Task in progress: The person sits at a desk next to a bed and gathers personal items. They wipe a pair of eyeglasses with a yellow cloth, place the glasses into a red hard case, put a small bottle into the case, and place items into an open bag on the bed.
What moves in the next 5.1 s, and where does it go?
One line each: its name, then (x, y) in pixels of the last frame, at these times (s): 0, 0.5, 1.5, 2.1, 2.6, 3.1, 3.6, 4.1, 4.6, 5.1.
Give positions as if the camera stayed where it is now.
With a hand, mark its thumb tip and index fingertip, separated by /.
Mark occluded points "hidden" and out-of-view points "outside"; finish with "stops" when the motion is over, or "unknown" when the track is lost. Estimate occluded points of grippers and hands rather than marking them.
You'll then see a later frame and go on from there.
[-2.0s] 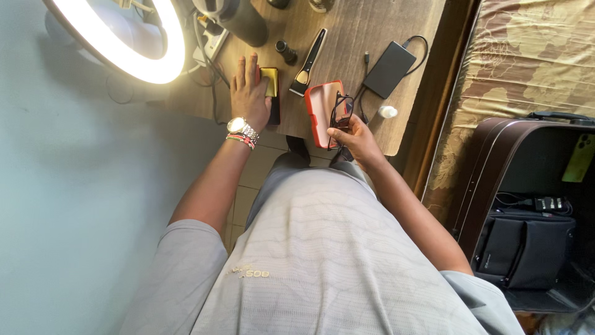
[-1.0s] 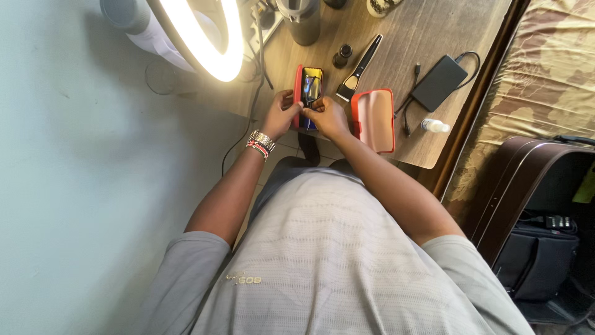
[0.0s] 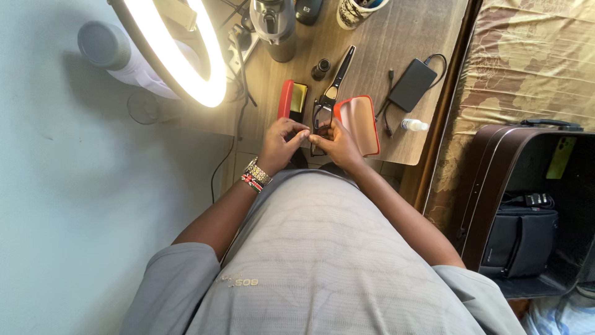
black-framed eyeglasses: (321, 126) (356, 132) (417, 102) (441, 108) (455, 102) (460, 107) (467, 82) (470, 73) (484, 65) (463, 74)
small white spray bottle: (413, 125) (413, 125) hidden (464, 114) (511, 123) (524, 126) (523, 127) (522, 125) (551, 134) (504, 118)
small clear bottle cap: (423, 127) (423, 127) hidden (465, 112) (526, 107) (524, 116) (519, 123) (514, 123) (541, 120) (498, 126)
left hand: (305, 135)/(304, 131) (349, 133)/(352, 135) (417, 108)/(420, 111) (433, 107)/(440, 109) (448, 99)/(457, 102) (444, 130)/(435, 124) (457, 94)/(460, 87) (456, 77)/(465, 76) (470, 62)/(480, 69) (454, 69)/(460, 75)
right hand: (312, 137)/(318, 128) (365, 144)/(360, 131) (449, 132)/(444, 119) (438, 117)/(446, 96) (488, 121)/(480, 108) (482, 122)/(481, 110) (484, 117)/(480, 117) (473, 118)/(469, 114) (517, 131)/(506, 118) (477, 123)/(481, 120)

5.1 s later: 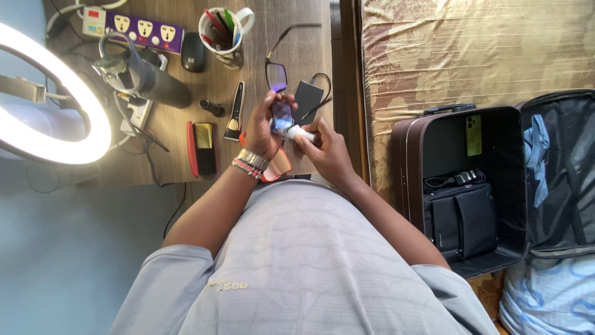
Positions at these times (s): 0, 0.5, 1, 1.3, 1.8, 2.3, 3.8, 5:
black-framed eyeglasses: (280, 96) (278, 85) (269, 102) (269, 108) (325, 109) (334, 121) (313, 116) (313, 117)
small white spray bottle: (295, 132) (289, 121) (272, 141) (269, 149) (328, 148) (394, 145) (333, 133) (334, 136)
left hand: (269, 94)/(279, 97) (271, 78)/(278, 83) (262, 98)/(266, 104) (260, 102)/(265, 107) (317, 105)/(322, 108) (324, 121)/(331, 121) (303, 111)/(316, 117) (304, 115)/(315, 120)
right hand: (298, 137)/(304, 133) (300, 146)/(309, 141) (315, 141)/(316, 133) (313, 143)/(319, 126) (333, 160)/(331, 141) (411, 135)/(390, 125) (331, 130)/(331, 135) (324, 131)/(329, 133)

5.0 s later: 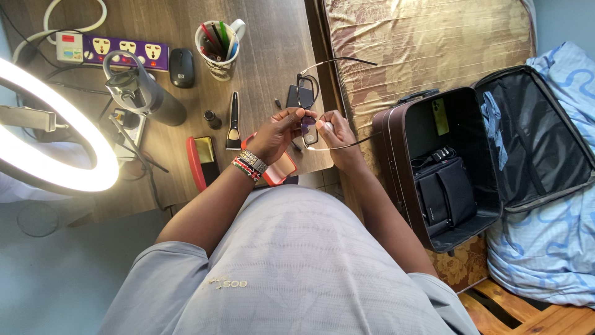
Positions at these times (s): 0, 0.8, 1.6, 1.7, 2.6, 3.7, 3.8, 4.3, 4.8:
black-framed eyeglasses: (307, 112) (312, 118) (300, 106) (294, 105) (192, 179) (133, 212) (143, 205) (240, 154) (302, 157)
small white spray bottle: (327, 128) (335, 107) (336, 103) (333, 118) (251, 97) (253, 106) stops
yellow cleaning cloth: (205, 150) (205, 150) (205, 150) (205, 150) (205, 150) (181, 158) (179, 158) (290, 137) (339, 151)
left hand: (298, 111)/(308, 114) (303, 117)/(311, 122) (290, 106)/(303, 111) (283, 103)/(295, 107) (182, 185)/(192, 182) (122, 217)/(134, 216) (131, 210)/(141, 209) (229, 155)/(239, 159) (293, 154)/(298, 158)
right hand: (318, 123)/(321, 125) (329, 99)/(329, 106) (333, 108)/(332, 102) (332, 124)/(332, 112) (250, 103)/(245, 90) (170, 167)/(171, 166) (175, 166)/(178, 163) (300, 142)/(294, 139) (359, 150)/(356, 151)

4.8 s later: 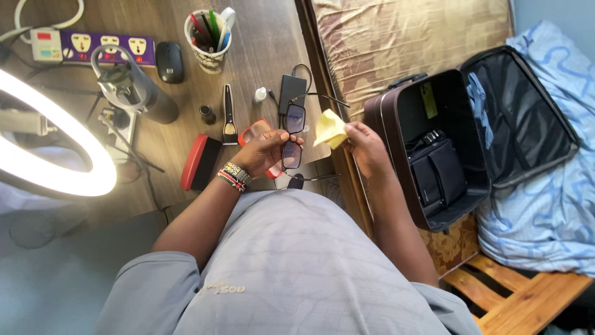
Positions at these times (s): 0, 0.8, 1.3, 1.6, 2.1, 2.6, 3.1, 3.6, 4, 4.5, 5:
black-framed eyeglasses: (294, 136) (327, 144) (343, 149) (347, 153) (372, 148) (389, 159) (405, 160) (392, 138) (366, 129) (366, 136) (366, 128)
yellow cleaning cloth: (330, 129) (363, 138) (356, 128) (360, 121) (384, 115) (404, 124) (428, 109) (430, 86) (383, 103) (393, 109) (404, 93)
left hand: (284, 133)/(289, 137) (318, 141)/(325, 145) (336, 144)/(342, 145) (339, 149)/(343, 154) (361, 142)/(367, 145) (380, 159)/(383, 160) (397, 159)/(396, 163) (381, 137)/(386, 140) (362, 124)/(368, 127) (361, 133)/(365, 140) (365, 125)/(366, 136)
right hand: (351, 124)/(348, 126) (376, 132)/(372, 136) (360, 133)/(362, 130) (362, 131)/(359, 123) (388, 127)/(384, 105) (413, 144)/(403, 115) (443, 127)/(415, 116) (434, 105)/(411, 97) (395, 108)/(378, 99) (392, 123)/(384, 108) (397, 110)/(391, 92)

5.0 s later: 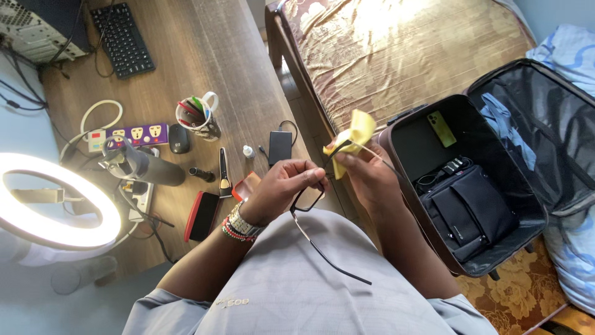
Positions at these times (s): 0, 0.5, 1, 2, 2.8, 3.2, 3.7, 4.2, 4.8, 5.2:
black-framed eyeglasses: (321, 174) (324, 162) (327, 161) (311, 175) (339, 164) (346, 158) stops
yellow cleaning cloth: (351, 140) (341, 138) (351, 141) (342, 152) (356, 143) (363, 140) (367, 139) (367, 134) (392, 129) (368, 141)
left hand: (317, 172)/(325, 181) (322, 157)/(329, 168) (322, 153)/(329, 160) (307, 171)/(313, 182) (339, 156)/(343, 163) (345, 153)/(349, 168) (343, 155)/(351, 162) (341, 152)/(348, 160) (342, 153)/(351, 163) (337, 153)/(345, 160)
right hand: (342, 155)/(338, 142) (337, 149)/(328, 144) (347, 143)/(339, 138) (334, 164)/(330, 153) (355, 152)/(346, 144) (360, 155)/(352, 145) (360, 152)/(351, 144) (362, 140)/(352, 137) (385, 132)/(373, 124) (365, 146)/(353, 141)

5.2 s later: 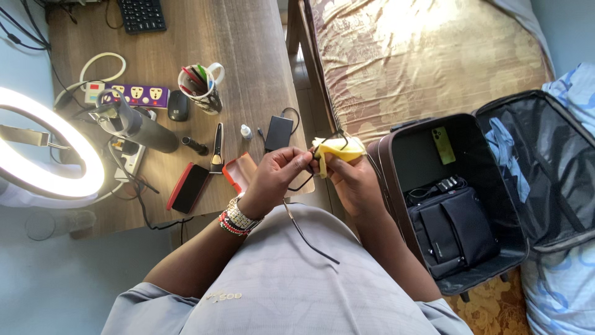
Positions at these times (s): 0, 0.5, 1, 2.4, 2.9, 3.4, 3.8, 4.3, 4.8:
yellow cleaning cloth: (337, 149) (347, 138) (367, 138) (357, 141) (364, 132) (353, 140) (359, 137) (347, 137) (359, 134)
right hand: (332, 153)/(323, 146) (333, 149)/(325, 144) (357, 143)/(348, 131) (341, 154)/(340, 141) (351, 147)/(352, 129) (339, 152)/(342, 134) (346, 153)/(345, 134) (340, 150)/(339, 135) (346, 149)/(345, 131)

